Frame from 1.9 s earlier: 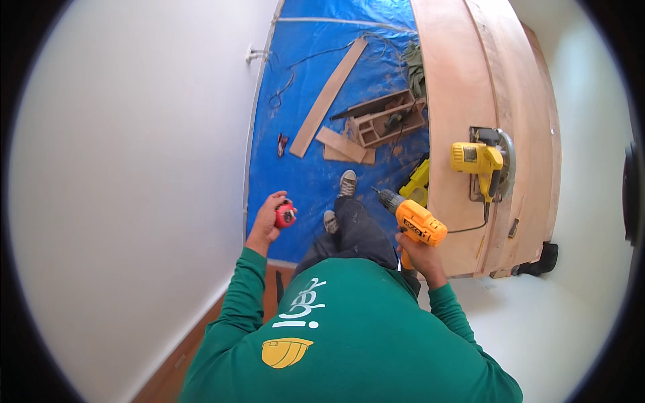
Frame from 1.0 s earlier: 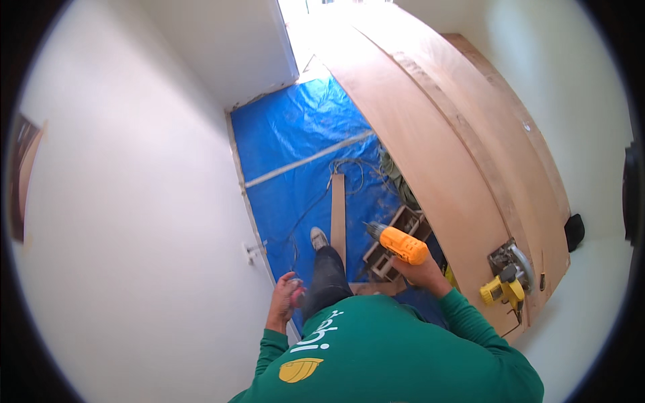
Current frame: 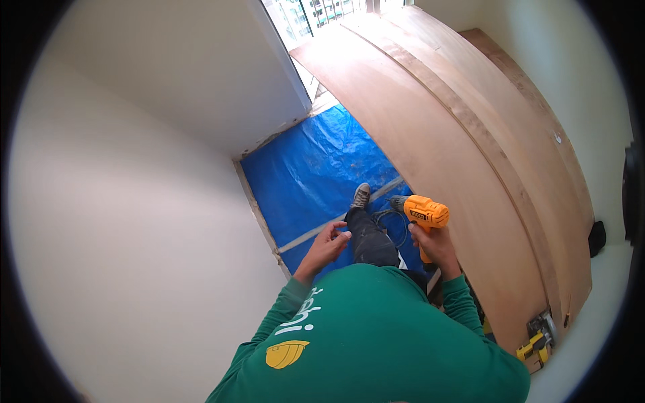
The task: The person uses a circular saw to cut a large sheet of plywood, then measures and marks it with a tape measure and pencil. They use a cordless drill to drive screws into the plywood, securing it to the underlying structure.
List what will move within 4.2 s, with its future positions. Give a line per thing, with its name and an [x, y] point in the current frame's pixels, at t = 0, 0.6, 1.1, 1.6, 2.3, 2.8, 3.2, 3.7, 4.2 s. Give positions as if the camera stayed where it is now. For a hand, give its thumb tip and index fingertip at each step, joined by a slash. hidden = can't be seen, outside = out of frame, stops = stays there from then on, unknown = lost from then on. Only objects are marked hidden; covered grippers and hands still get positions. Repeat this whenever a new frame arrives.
orange cordless drill: [422, 214] [403, 114] [384, 112] [377, 102] stops
red tape measure: [333, 244] [331, 121] [334, 63] [337, 52] [306, 54] [319, 51] [315, 51] [309, 55] [311, 56]
left hand: [348, 233]/[346, 225] [338, 108]/[339, 108] [336, 59]/[340, 59] [337, 52]/[339, 51] [310, 52]/[309, 55] [322, 49]/[322, 52] stops
right hand: [411, 227]/[413, 219] [388, 115]/[391, 116] [383, 118]/[395, 106] [357, 61]/[363, 64] [340, 38]/[343, 48] [377, 54]/[379, 61] [397, 83]/[398, 89] [405, 99]/[406, 105] [379, 118]/[398, 104]

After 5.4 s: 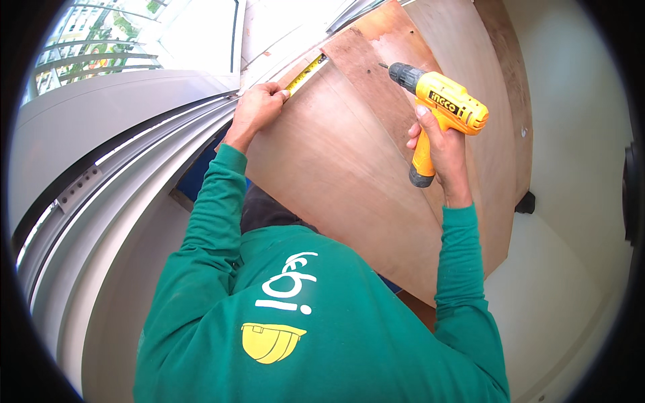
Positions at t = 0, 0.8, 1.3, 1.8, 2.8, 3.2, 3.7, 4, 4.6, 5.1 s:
orange cordless drill: [440, 104] [435, 99] [431, 81] [430, 86] [429, 84] [431, 82] [430, 78] [429, 93] stops
red tape measure: [274, 99] [331, 79] hidden hidden hidden hidden hidden hidden hidden hidden
left hand: [286, 93]/[279, 97] [346, 52]/[348, 59] [367, 69]/[380, 62] [374, 66]/[375, 58] [370, 72]/[371, 61] [369, 74]/[377, 63] [371, 72]/[375, 64] [371, 81]/[374, 78] stops
right hand: [418, 108]/[417, 110] [416, 108]/[414, 110] [415, 97]/[413, 92] [413, 102]/[412, 103] [413, 103]/[411, 101] [416, 101]/[413, 99] [413, 98]/[410, 96] [412, 115]/[411, 112] [412, 112]/[413, 108] [415, 112]/[414, 108]

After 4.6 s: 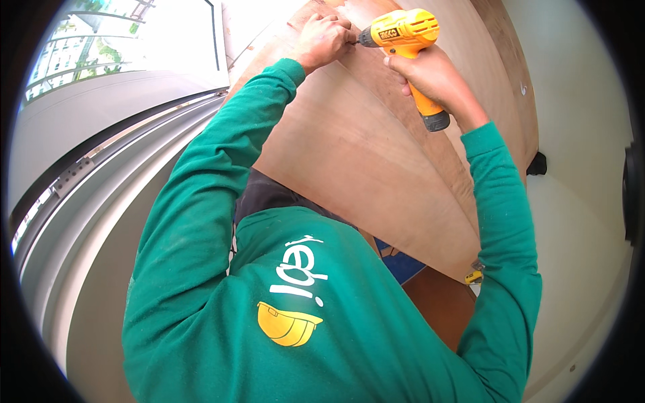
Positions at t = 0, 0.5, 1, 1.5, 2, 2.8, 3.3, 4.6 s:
orange cordless drill: [402, 36] [403, 38] [400, 40] [399, 39] [414, 66] [333, 150] [338, 152] [486, 251]
red tape measure: hidden hidden hidden hidden hidden [287, 124] [301, 133] [457, 134]
left hand: [349, 47]/[351, 43] [349, 46]/[349, 42] [346, 49]/[349, 44] [343, 46]/[344, 43] [342, 49]/[348, 36] [290, 101]/[294, 105] [326, 120]/[315, 101] [467, 141]/[465, 126]
right hand: [391, 61]/[393, 60] [394, 61]/[394, 59] [394, 62]/[393, 62] [393, 63]/[391, 62] [399, 89]/[397, 79] [347, 155]/[353, 140] [353, 176]/[365, 155] [481, 247]/[479, 245]

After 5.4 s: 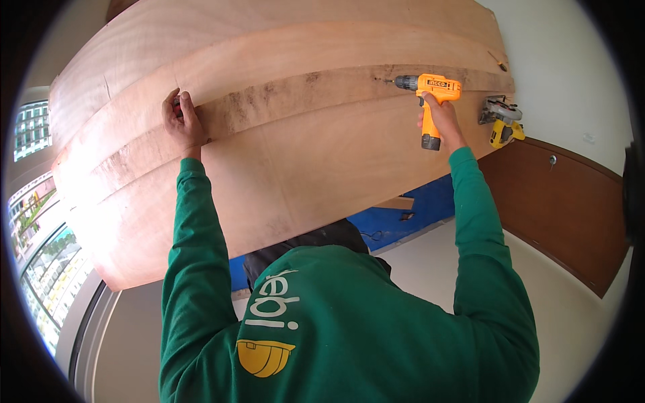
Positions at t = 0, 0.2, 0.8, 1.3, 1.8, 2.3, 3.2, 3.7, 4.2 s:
orange cordless drill: [433, 91] [432, 90] [428, 86] [422, 82] [423, 76] [425, 75] [430, 78] [457, 138] [444, 180]
left hand: [185, 92]/[181, 89] [186, 93]/[182, 90] [188, 91]/[184, 88] [188, 92]/[184, 89] [189, 92]/[185, 88] [348, 88]/[351, 66] [379, 84]/[371, 74] [372, 83]/[367, 75] [354, 31]/[342, 35]
right hand: [423, 94]/[421, 102] [421, 96]/[420, 102] [416, 91]/[415, 99] [409, 93]/[413, 98] [407, 96]/[409, 93] [413, 96]/[414, 93] [423, 101]/[421, 99] [438, 149]/[436, 142] [426, 186]/[427, 183]

